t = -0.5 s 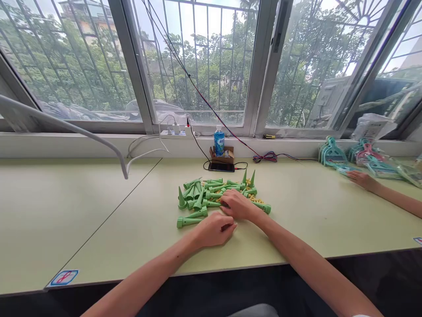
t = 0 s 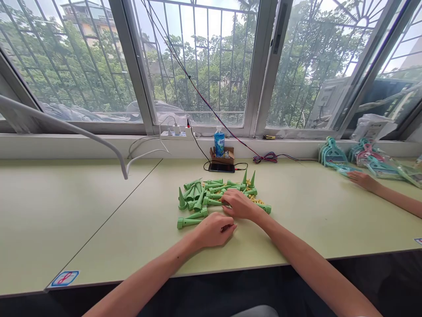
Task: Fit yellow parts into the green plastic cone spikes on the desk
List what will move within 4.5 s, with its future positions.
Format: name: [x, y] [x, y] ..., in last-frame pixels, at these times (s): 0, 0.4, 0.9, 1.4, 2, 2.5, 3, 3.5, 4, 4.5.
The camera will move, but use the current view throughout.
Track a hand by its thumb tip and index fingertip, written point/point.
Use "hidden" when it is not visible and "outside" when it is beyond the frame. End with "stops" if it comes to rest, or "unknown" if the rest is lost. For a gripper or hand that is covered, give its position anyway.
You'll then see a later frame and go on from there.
green plastic cone spike: [212, 202] [213, 197] [218, 195] [221, 200] [221, 194] [217, 198] [222, 205] [224, 206] [222, 204] [222, 209]
left hand: [233, 227]/[224, 234] [233, 221]/[223, 230] [231, 212]/[221, 223] [220, 194]/[221, 198] [226, 200]/[224, 202] [222, 199]/[220, 200] [226, 205]/[224, 209] [227, 208]/[224, 213] [226, 206]/[222, 210] [216, 194]/[219, 201]
right hand: [225, 205]/[225, 207] [224, 202]/[224, 203] [228, 190]/[227, 192] [228, 189]/[225, 191] [227, 192]/[225, 183] [226, 212]/[226, 212] [227, 206]/[226, 210] [228, 204]/[227, 208] [223, 200]/[226, 204] [230, 189]/[230, 192]

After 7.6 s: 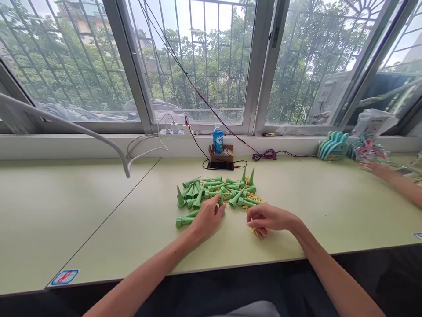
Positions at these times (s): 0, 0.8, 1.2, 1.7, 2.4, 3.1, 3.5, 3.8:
green plastic cone spike: [221, 201] [215, 198] [204, 189] [200, 189] [218, 200] [216, 197] stops
small yellow plastic screw: [253, 229] [213, 233] [209, 234] [215, 205] [233, 182] [229, 186] [226, 191] [225, 192]
left hand: [225, 205]/[224, 205] [220, 197]/[219, 199] [212, 190]/[211, 191] [207, 188]/[206, 189] [223, 201]/[222, 204] [222, 198]/[222, 198] [220, 195]/[218, 193] [218, 194]/[217, 192]
right hand: [248, 225]/[252, 227] [213, 229]/[215, 234] [208, 227]/[210, 232] [215, 204]/[218, 208] [233, 182]/[233, 185] [230, 186]/[230, 191] [227, 191]/[227, 194] [227, 193]/[227, 195]

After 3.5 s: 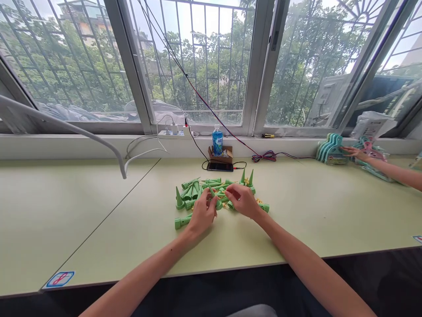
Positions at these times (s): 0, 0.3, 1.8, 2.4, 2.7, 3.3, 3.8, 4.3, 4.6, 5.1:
right hand: [226, 192]/[227, 196] [226, 194]/[226, 197] [222, 198]/[223, 202] [222, 197]/[225, 204] [222, 196]/[229, 205] [222, 195]/[226, 202] [222, 197]/[229, 204] [222, 198]/[229, 206] [223, 199]/[231, 206] [224, 194]/[233, 204]

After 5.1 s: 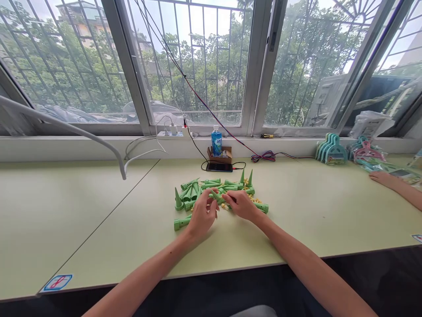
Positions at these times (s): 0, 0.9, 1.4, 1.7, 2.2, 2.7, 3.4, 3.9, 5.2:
green plastic cone spike: [217, 197] [219, 200] [219, 200] [219, 200] [220, 201] [220, 201] [221, 200] [221, 194] [224, 205]
left hand: [217, 200]/[218, 194] [220, 199]/[219, 193] [219, 197]/[217, 192] [220, 198]/[218, 193] [222, 200]/[220, 194] [221, 199]/[218, 194] [222, 200]/[219, 190] [216, 192]/[219, 203] [224, 199]/[217, 203]
right hand: [223, 195]/[233, 205] [226, 192]/[233, 205] [224, 193]/[227, 198] [225, 195]/[228, 203] [227, 190]/[231, 205] [224, 195]/[229, 202] [227, 191]/[233, 205] [227, 191]/[230, 200] [227, 192]/[232, 201]

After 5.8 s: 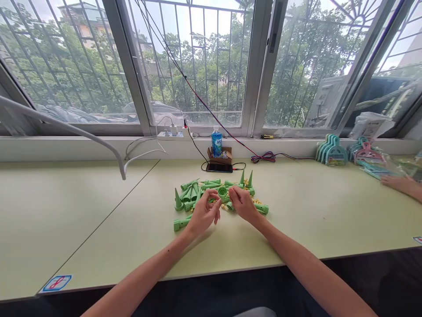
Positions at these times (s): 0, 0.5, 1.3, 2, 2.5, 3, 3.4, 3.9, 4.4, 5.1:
left hand: [222, 199]/[220, 197] [220, 196]/[221, 199] [217, 193]/[220, 203] [226, 205]/[223, 198] [215, 191]/[223, 209] [218, 194]/[224, 210] [226, 206]/[227, 200] [222, 198]/[220, 199] [224, 200]/[222, 212] [216, 193]/[221, 211]

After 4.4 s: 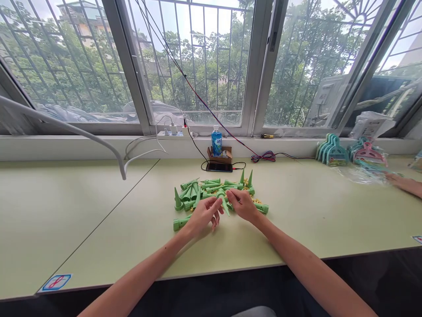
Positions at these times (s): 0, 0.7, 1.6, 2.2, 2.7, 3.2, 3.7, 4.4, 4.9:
left hand: [223, 200]/[221, 211] [215, 193]/[221, 210] [225, 204]/[224, 198] [221, 195]/[225, 206] [224, 201]/[221, 206] [225, 204]/[220, 197] [217, 193]/[224, 208] [222, 199]/[219, 197] [224, 201]/[220, 207]

